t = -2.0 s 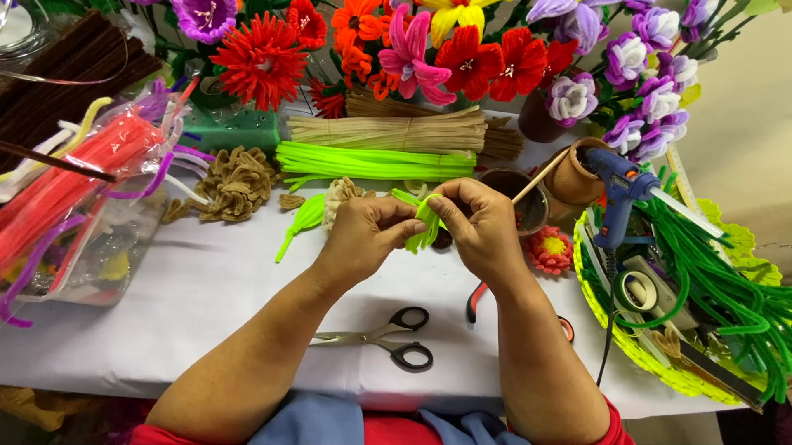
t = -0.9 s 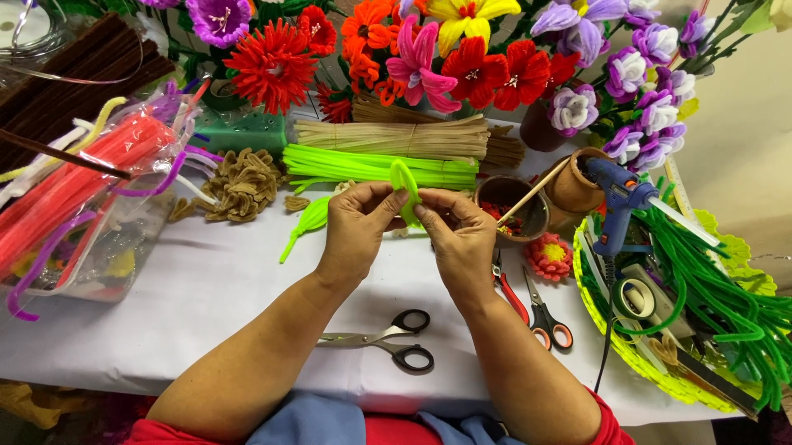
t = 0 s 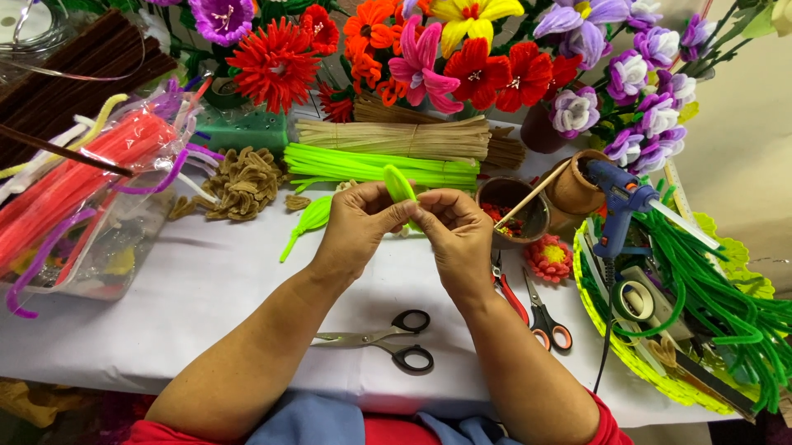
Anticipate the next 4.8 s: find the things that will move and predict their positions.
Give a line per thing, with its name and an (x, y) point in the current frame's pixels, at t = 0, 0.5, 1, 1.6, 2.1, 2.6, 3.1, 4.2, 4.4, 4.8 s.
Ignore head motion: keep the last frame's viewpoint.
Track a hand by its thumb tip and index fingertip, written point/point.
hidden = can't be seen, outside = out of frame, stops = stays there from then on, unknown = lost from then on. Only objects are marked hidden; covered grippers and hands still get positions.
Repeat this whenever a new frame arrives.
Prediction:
neon green pipe-cleaner leaf: (401, 189) (395, 190) (395, 192) (396, 191) (399, 198) (395, 198) (394, 196) (396, 185) (411, 175) (410, 180)
left hand: (421, 201)/(413, 193) (411, 191)/(408, 197) (406, 189)/(406, 193) (410, 191)/(411, 194) (392, 171)/(392, 180) (380, 167)/(387, 185) (389, 174)/(388, 177) (410, 193)/(397, 164) (414, 199)/(409, 182) (417, 198)/(428, 207)
right hand: (411, 207)/(421, 198) (402, 208)/(414, 199) (406, 209)/(415, 208) (405, 214)/(418, 211) (404, 216)/(417, 212) (401, 219)/(414, 214) (399, 218)/(410, 214) (409, 210)/(412, 210) (419, 204)/(422, 206) (416, 204)/(421, 203)

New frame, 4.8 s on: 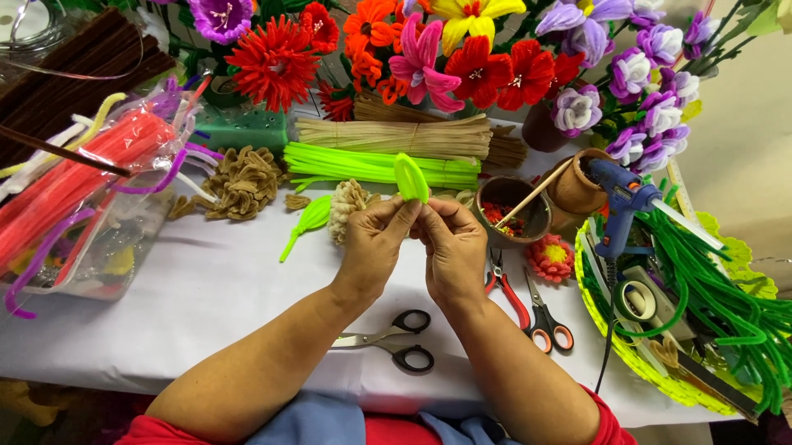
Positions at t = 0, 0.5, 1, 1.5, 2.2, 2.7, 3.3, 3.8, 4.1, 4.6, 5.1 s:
neon green pipe-cleaner leaf: (411, 179) (415, 175) (418, 176) (416, 179) (417, 179) (403, 166) (444, 198) (441, 200) (437, 201) (442, 209) (403, 160)
left hand: (418, 198)/(429, 207) (425, 191)/(434, 207) (421, 196)/(429, 205) (421, 196)/(427, 206) (418, 199)/(424, 203) (408, 187)/(416, 190) (434, 223)/(435, 231) (429, 221)/(431, 228) (427, 220)/(429, 226) (435, 228)/(437, 233) (400, 184)/(395, 201)
right hand: (417, 204)/(421, 202) (416, 205)/(420, 206) (416, 203)/(420, 204) (412, 206)/(416, 211) (412, 203)/(413, 211) (431, 195)/(437, 185) (424, 199)/(427, 209) (425, 199)/(433, 190) (459, 177)/(457, 183) (463, 179)/(457, 191) (480, 169)/(476, 157)

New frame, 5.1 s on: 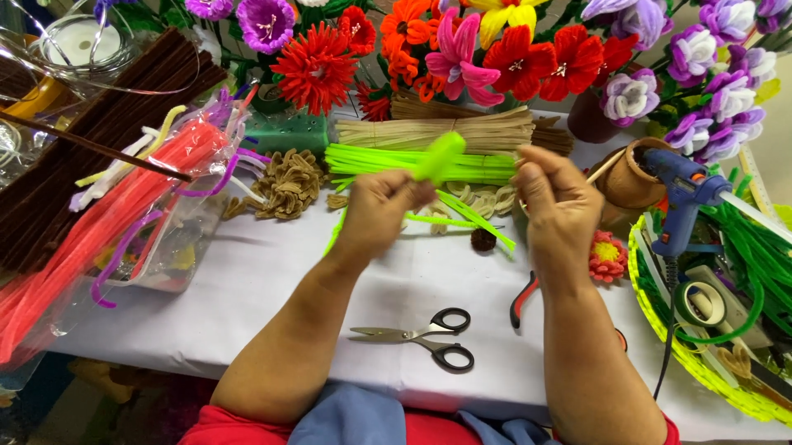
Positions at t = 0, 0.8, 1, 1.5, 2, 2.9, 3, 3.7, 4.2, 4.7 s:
neon green pipe-cleaner leaf: (439, 157) (330, 107) (331, 107) (341, 126) (348, 130) (351, 111) (356, 113) (392, 132) (476, 200) (471, 225)
long neon green pipe cleaner: hidden hidden hidden (401, 154) (419, 115) (464, 90) (438, 133) (423, 184) (490, 205) (489, 217)
left hand: (437, 182)/(432, 198) (342, 130)/(352, 131) (342, 130)/(350, 131) (354, 143)/(361, 145) (358, 144)/(367, 145) (359, 136)/(371, 138) (363, 138)/(376, 140) (396, 150)/(404, 158) (453, 201)/(459, 196) (452, 224)/(450, 223)
right hand: (521, 164)/(516, 151) (425, 171)/(426, 175) (432, 167)/(429, 172) (430, 160)/(429, 155) (432, 152)/(435, 150) (490, 181)/(494, 154) (474, 207)/(474, 192) (442, 221)/(444, 216) (501, 212)/(495, 183) (499, 217)/(480, 218)

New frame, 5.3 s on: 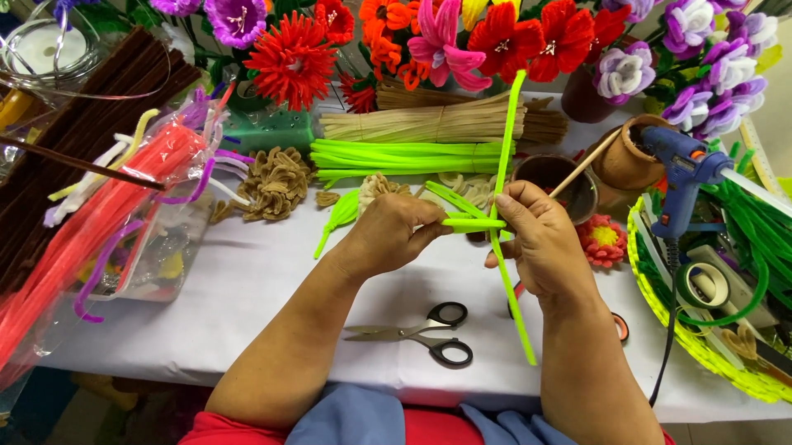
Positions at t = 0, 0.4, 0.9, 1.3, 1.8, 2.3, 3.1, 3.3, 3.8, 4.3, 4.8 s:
neon green pipe-cleaner leaf: (471, 225) (469, 224) (459, 224) (450, 223) (442, 222) (442, 221) (442, 204) (439, 201) (436, 210) (446, 219) (441, 217)
long neon green pipe cleaner: (494, 222) (493, 224) (480, 226) (475, 226) (467, 227) (466, 223) (457, 213) (457, 204) (461, 206) (477, 212) (472, 211)
left hand: (449, 227)/(442, 233) (445, 231)/(445, 238) (442, 237)/(446, 246) (445, 240)/(441, 247) (462, 226)/(466, 216) (463, 228)/(468, 217) (456, 208)/(463, 199) (456, 205)/(461, 197) (453, 208)/(464, 194) (465, 220)/(473, 209) (463, 215)/(469, 211)
right hand: (497, 194)/(490, 201) (501, 197)/(497, 195) (489, 214)/(488, 203) (480, 210)/(480, 208) (468, 217)/(468, 214) (466, 216)/(469, 205) (462, 221)/(453, 208) (450, 216)/(448, 215) (463, 210)/(458, 208) (479, 207)/(480, 200) (469, 222)/(473, 200)

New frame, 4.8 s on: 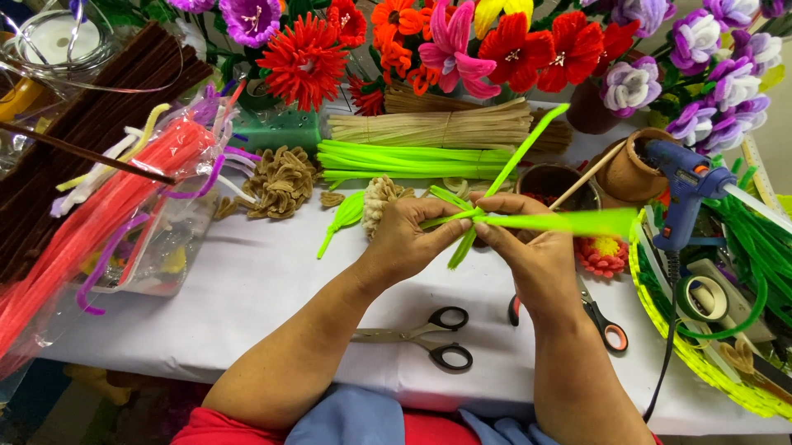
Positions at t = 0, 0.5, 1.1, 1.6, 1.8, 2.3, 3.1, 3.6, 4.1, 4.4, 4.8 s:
neon green pipe-cleaner leaf: (448, 220) (446, 218) (447, 220) (447, 218) (446, 219) (447, 219) (444, 217) (450, 223) (451, 247) (458, 251) (455, 230)
left hand: (469, 219)/(475, 215) (465, 219)/(472, 214) (465, 222)/(471, 217) (471, 221)/(474, 211) (472, 220)/(475, 209) (475, 221)/(477, 211) (471, 216)/(473, 210) (475, 222)/(476, 218) (468, 213)/(490, 218) (469, 217)/(488, 236) (475, 219)/(480, 232)
right hand: (475, 227)/(480, 204) (478, 217)/(485, 209) (476, 218)/(473, 220) (478, 218)/(473, 218) (472, 218)/(471, 218) (472, 217)/(474, 213) (473, 222)/(473, 223) (491, 214)/(491, 225) (478, 215)/(483, 225) stops

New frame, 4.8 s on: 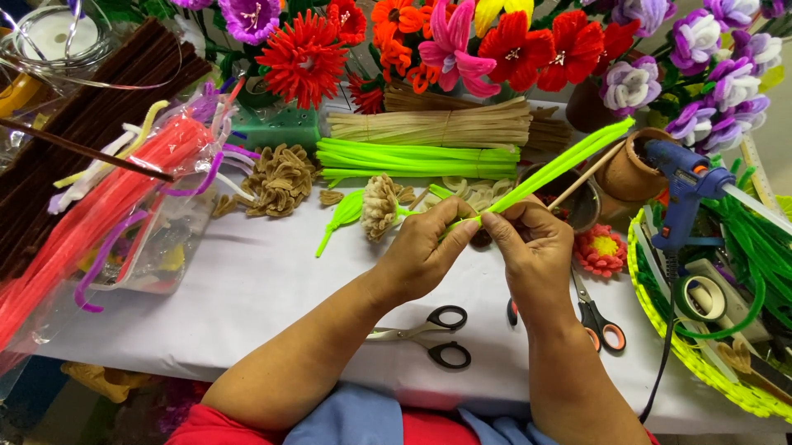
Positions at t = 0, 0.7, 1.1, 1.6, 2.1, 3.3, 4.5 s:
neon green pipe-cleaner leaf: (455, 229) (446, 232) (445, 229) (440, 229) (435, 234) (428, 233) (429, 268)
long neon green pipe cleaner: (488, 213) (479, 215) (480, 218) (482, 222) (470, 213) (469, 242) (477, 252)
left hand: (475, 217)/(480, 230) (469, 216)/(472, 234) (467, 222)/(471, 237) (469, 228)/(470, 243) (456, 213)/(460, 230) (456, 240)/(459, 252) (466, 258)/(467, 268)
right hand: (481, 213)/(483, 226) (498, 209)/(505, 204) (490, 212)/(488, 197) (484, 222)/(482, 224) (489, 216)/(497, 210) (470, 239)/(464, 235) (482, 248)/(480, 245)

